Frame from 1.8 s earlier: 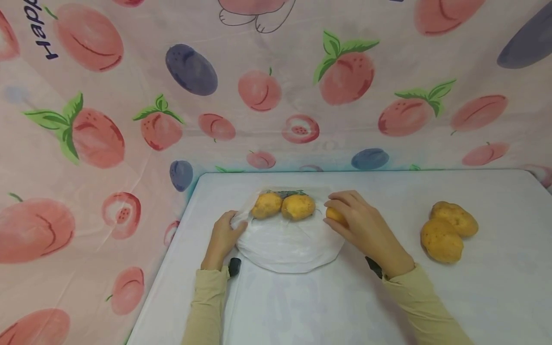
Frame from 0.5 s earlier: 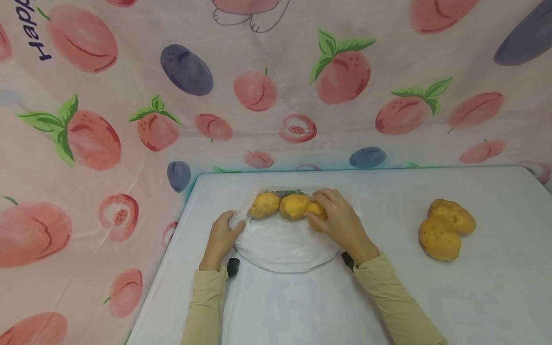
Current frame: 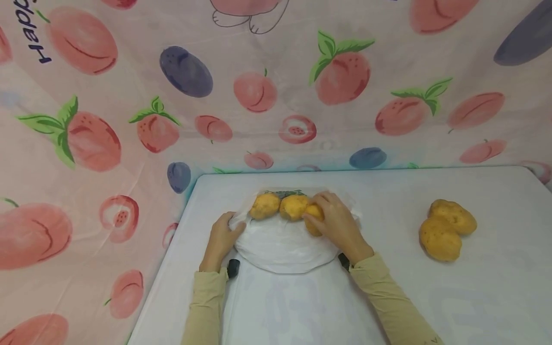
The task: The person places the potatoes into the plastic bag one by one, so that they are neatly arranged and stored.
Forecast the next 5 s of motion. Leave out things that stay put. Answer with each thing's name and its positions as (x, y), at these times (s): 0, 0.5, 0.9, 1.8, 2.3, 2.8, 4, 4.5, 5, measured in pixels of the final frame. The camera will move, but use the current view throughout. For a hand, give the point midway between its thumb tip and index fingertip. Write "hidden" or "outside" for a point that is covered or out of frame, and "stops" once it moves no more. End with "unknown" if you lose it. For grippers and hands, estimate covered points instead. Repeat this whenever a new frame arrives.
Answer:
right hand: (308, 211) (310, 211) (313, 209) (312, 201) (315, 203) (326, 208) (363, 211) (378, 216) (394, 223)

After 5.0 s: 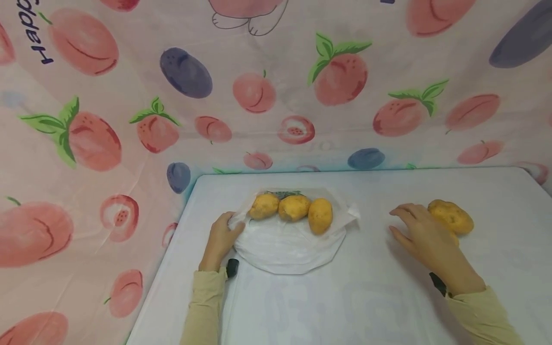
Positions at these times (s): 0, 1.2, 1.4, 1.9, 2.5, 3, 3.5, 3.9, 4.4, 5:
plump round yellow potato: hidden (435, 240) (435, 240) (435, 241) (434, 241) (422, 239) (407, 234) (392, 227) (374, 221) (350, 220)
right hand: (392, 223) (415, 236) (415, 235) (421, 243) (423, 246) (409, 242) (396, 239) (382, 233) (368, 228) (343, 228)

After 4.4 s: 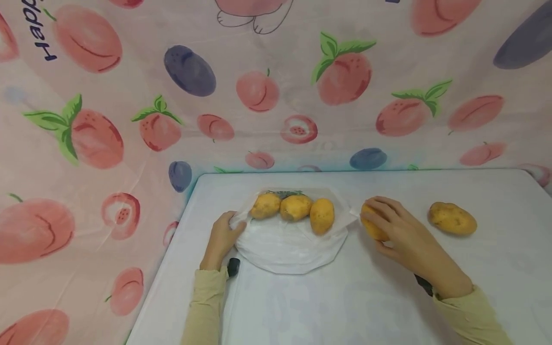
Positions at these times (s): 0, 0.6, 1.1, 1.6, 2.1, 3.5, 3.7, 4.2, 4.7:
plump round yellow potato: (378, 221) (353, 220) (335, 223) (321, 226) (306, 228) (278, 232) (276, 233) (272, 235) (272, 236)
right hand: (370, 228) (346, 228) (330, 232) (315, 235) (300, 236) (273, 240) (271, 242) (267, 242) (264, 242)

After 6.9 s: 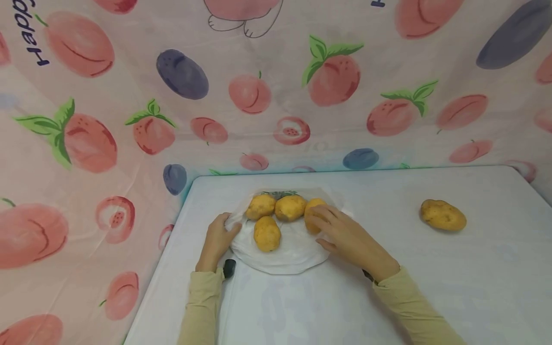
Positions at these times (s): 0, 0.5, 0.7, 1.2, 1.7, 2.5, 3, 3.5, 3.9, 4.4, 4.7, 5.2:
long blemished yellow potato: (442, 215) (442, 215) (442, 215) (442, 215) (442, 215) (442, 215) (442, 215) (442, 215) (438, 214) (437, 214) (436, 214) (422, 209)
right hand: (313, 230) (330, 227) (337, 225) (353, 221) (366, 219) (393, 211) (408, 209) (421, 211) (425, 214) (427, 215) (426, 215) (410, 212)

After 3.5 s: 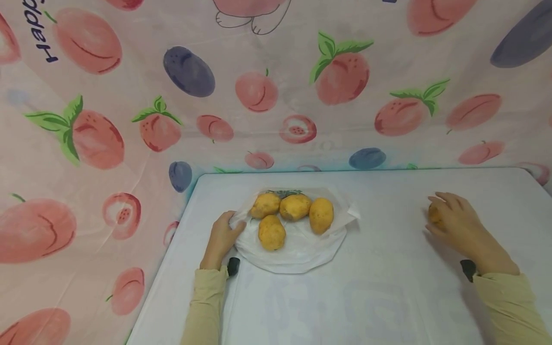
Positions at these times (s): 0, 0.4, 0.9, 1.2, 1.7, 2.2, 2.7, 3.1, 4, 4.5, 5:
long blemished yellow potato: (448, 217) (447, 216) (447, 216) (446, 216) (431, 211) (412, 207) (391, 203) (373, 200) (341, 194) (320, 203) (303, 212)
right hand: (429, 213) (432, 216) (435, 217) (434, 217) (418, 213) (399, 208) (381, 204) (364, 201) (332, 195) (310, 204) (295, 212)

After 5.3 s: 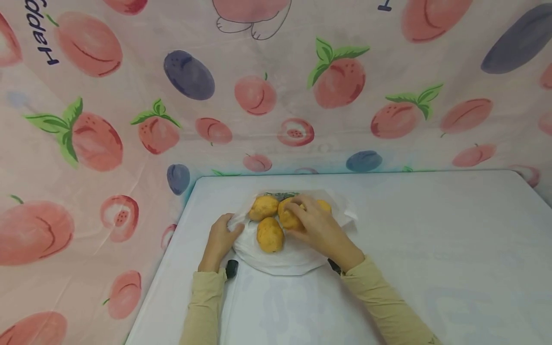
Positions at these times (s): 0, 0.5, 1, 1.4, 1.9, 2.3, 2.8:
long blemished yellow potato: (295, 219) (293, 228) (296, 231) (296, 232) (295, 230) (296, 230) hidden
right hand: (288, 220) (286, 228) (289, 231) stops

